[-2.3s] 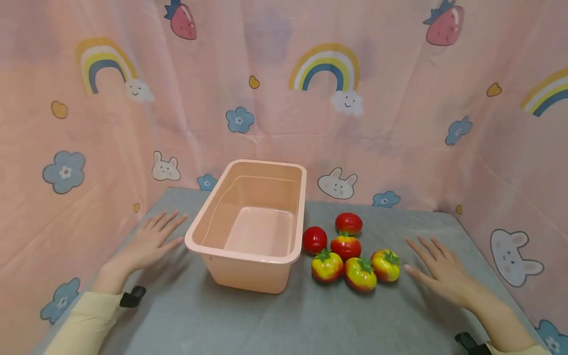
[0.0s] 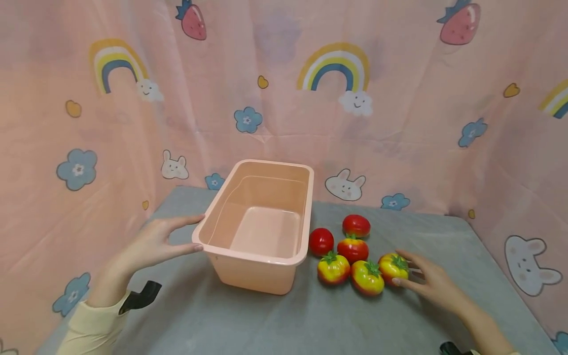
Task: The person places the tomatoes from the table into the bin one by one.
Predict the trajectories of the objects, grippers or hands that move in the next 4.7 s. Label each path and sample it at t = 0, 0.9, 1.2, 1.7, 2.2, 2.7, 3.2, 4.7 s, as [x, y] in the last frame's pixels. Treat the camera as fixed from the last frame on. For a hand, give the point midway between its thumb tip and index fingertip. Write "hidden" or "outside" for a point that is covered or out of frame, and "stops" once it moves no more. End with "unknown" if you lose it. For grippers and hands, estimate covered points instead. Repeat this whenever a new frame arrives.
yellow-red tomato with green stem: [394, 269] [394, 270] [394, 270] [394, 269] [399, 265] [405, 258] [404, 250] [379, 224]
right hand: [400, 263] [399, 263] [400, 263] [399, 262] [406, 259] [412, 251] [412, 245] [386, 221]

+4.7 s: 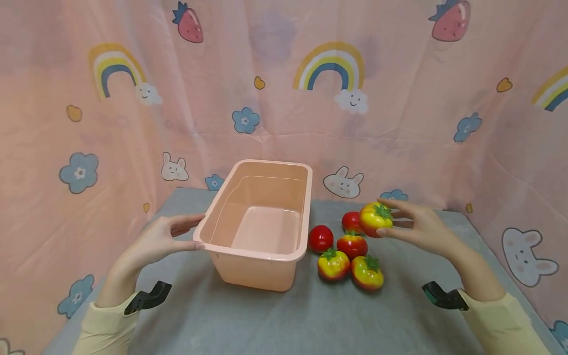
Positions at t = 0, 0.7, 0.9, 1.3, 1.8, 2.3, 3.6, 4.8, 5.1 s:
yellow-red tomato with green stem: [376, 220] [362, 211] [358, 208] [349, 201] [333, 191] [321, 184] [281, 184] [244, 247] [244, 247]
right hand: [383, 217] [370, 207] [366, 204] [356, 198] [342, 188] [329, 181] [289, 180] [319, 190] [332, 195]

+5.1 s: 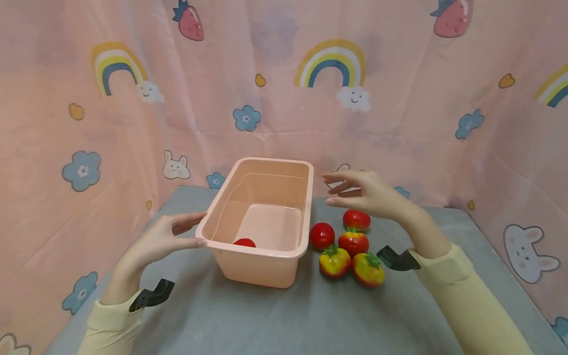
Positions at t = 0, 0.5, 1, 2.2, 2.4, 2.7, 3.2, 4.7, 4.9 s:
right hand: [332, 192] [349, 199] [360, 208] [378, 235] [380, 239] [384, 244] [382, 256] [377, 263] [379, 262]

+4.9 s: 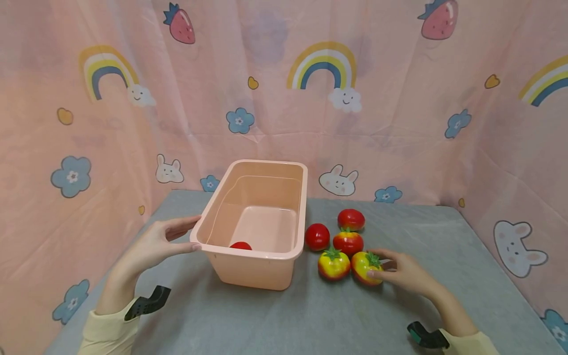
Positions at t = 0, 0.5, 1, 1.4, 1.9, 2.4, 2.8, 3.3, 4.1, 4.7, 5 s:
yellow-red tomato with green stem: [367, 268] [374, 261] [377, 255] [378, 250] [372, 240] [364, 231] [357, 226] [347, 220] [332, 207] [321, 198] [315, 196]
right hand: [373, 261] [381, 254] [384, 248] [383, 242] [378, 234] [371, 226] [365, 221] [353, 215] [338, 201] [329, 195] [322, 192]

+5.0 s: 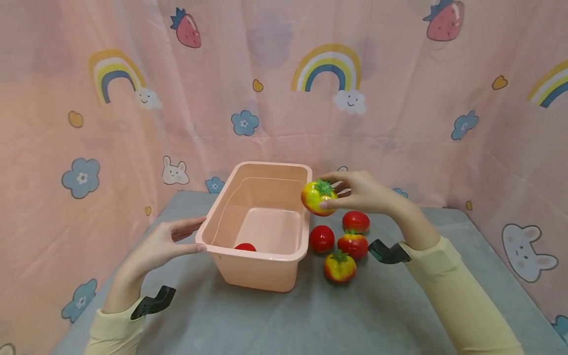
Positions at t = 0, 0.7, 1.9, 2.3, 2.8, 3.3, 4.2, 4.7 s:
yellow-red tomato with green stem: [319, 198] [301, 193] [272, 192] [277, 251] [277, 251] hidden hidden hidden
right hand: [326, 194] [309, 191] [279, 185] [286, 188] [300, 196] [316, 205] [335, 221] [342, 230]

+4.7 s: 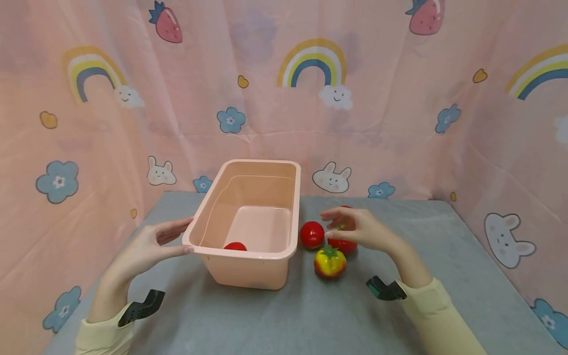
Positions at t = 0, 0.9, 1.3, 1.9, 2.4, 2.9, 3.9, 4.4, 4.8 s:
right hand: [330, 226] [337, 241] [342, 246] [346, 254] [343, 257] [340, 259] [343, 258] [348, 257] [352, 253]

